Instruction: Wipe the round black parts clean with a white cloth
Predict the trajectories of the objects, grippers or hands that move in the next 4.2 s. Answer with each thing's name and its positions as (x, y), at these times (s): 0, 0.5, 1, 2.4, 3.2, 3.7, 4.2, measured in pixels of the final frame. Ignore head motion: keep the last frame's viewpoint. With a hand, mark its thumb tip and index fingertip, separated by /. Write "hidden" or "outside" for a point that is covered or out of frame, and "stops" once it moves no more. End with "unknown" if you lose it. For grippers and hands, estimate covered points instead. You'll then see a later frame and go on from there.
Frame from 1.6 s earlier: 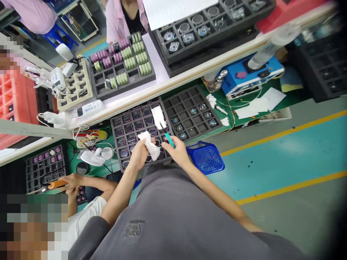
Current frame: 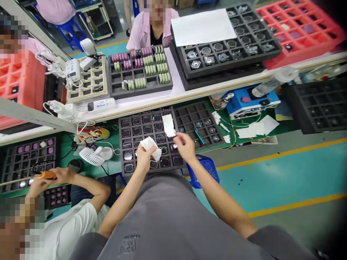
white cloth: (151, 148) (134, 159) (131, 169) hidden (152, 179) (170, 171) (117, 177)
white cloth: (169, 126) (161, 132) (148, 125) (161, 127) (182, 129) (197, 122) (174, 142)
left hand: (158, 146)/(150, 142) (132, 150)/(132, 153) (137, 155)/(134, 147) unknown
right hand: (175, 138)/(175, 135) (161, 127)/(160, 130) (130, 100)/(140, 105) (167, 84)/(167, 87) (186, 92)/(183, 103) (202, 86)/(197, 100) (218, 114)/(210, 116)

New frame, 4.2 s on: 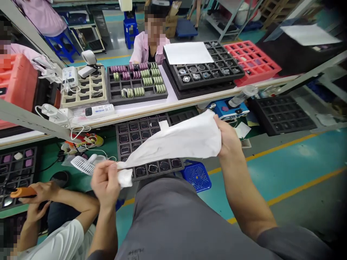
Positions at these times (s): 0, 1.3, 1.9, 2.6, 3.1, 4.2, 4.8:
white cloth: (125, 177) (123, 156) (154, 158) (162, 159) (152, 157) (112, 165) (130, 177)
white cloth: (179, 141) (151, 150) (145, 158) stops
white cloth: (164, 125) (165, 128) (168, 132) (178, 121) (172, 108) (167, 132) (140, 135)
left hand: (114, 164)/(112, 164) (142, 147)/(142, 145) (157, 144)/(156, 146) (165, 147)/(162, 142) (143, 130)/(157, 130) (111, 152)/(111, 154) (132, 165)/(129, 159)
right hand: (214, 115)/(206, 118) (166, 133)/(167, 136) (175, 128)/(175, 132) (200, 100)/(203, 109) (211, 67)/(218, 84) (193, 128)/(191, 130) (148, 111)/(154, 120)

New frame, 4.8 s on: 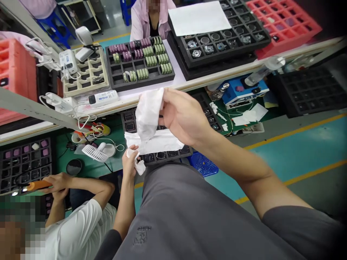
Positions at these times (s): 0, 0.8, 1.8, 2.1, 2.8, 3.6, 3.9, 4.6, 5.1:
white cloth: (138, 163) (117, 164) (115, 146) (128, 147) (151, 141) (159, 138) (162, 138) (163, 140) (166, 139)
white cloth: (149, 113) (156, 132) (159, 135) (161, 135) (148, 135) stops
left hand: (139, 151)/(136, 146) (119, 146)/(117, 150) (118, 137)/(117, 141) (117, 132)/(126, 133) (136, 130)/(145, 124) unknown
right hand: (155, 87)/(162, 99) (191, 117)/(192, 122) (193, 142)/(193, 142) (186, 134)/(188, 131) (156, 143)/(155, 139) (159, 136)/(161, 139) (167, 131)/(168, 134) (170, 131)/(171, 134) (165, 129)/(165, 129)

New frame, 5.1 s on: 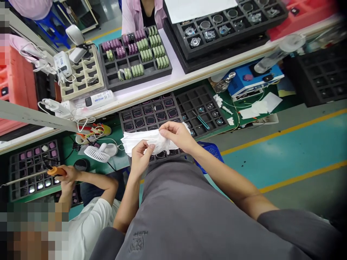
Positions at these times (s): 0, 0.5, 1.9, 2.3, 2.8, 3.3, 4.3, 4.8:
left hand: (154, 145)/(152, 149) (169, 150)/(166, 149) (136, 144)/(132, 139) (135, 142)/(135, 144) (133, 140)/(133, 143) (128, 140)/(125, 134) (133, 150)/(133, 149) (141, 150)/(145, 146)
right hand: (158, 132)/(159, 131) (164, 131)/(163, 130) (186, 127)/(184, 127) (189, 122)/(188, 123) (184, 130)/(187, 127) (183, 129)/(186, 130) (186, 142)/(186, 141) (192, 144)/(188, 140)

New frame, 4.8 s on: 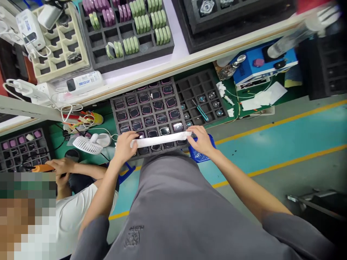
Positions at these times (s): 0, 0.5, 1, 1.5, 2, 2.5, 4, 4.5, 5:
teal-handled knife: (201, 112) (198, 108) (186, 149) (180, 151) (191, 147) (197, 160) (210, 169) (208, 169) (200, 158)
white cloth: (161, 139) (158, 139) (170, 135) (173, 146) (180, 146) (196, 159) (215, 163) (211, 167) (207, 161)
left hand: (135, 143)/(139, 139) (153, 141)/(151, 142) (170, 131)/(166, 134) (173, 150)/(152, 135) (190, 148)/(185, 149) (203, 157)/(199, 161) (229, 167)/(212, 175) (224, 166)/(207, 177) (221, 166)/(204, 173)
right hand: (188, 137)/(185, 133) (198, 105)/(201, 103) (193, 151)/(188, 154) (189, 152)/(184, 158) (204, 147)/(204, 159) (209, 158)/(203, 167) (222, 164)/(211, 169) (221, 162)/(210, 167) (219, 159)/(211, 167)

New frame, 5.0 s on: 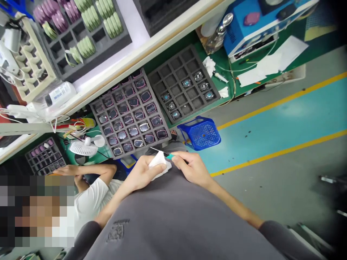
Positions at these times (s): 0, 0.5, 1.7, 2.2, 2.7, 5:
teal-handled knife: (169, 156) (189, 145) outside hidden hidden hidden
white cloth: (160, 164) (141, 159) (79, 179) (78, 173) (78, 168) (177, 63)
left hand: (169, 169)/(157, 175) (145, 150)/(140, 162) (70, 174)/(82, 175) unknown
right hand: (174, 160)/(173, 167) (184, 140)/(183, 145) outside unknown

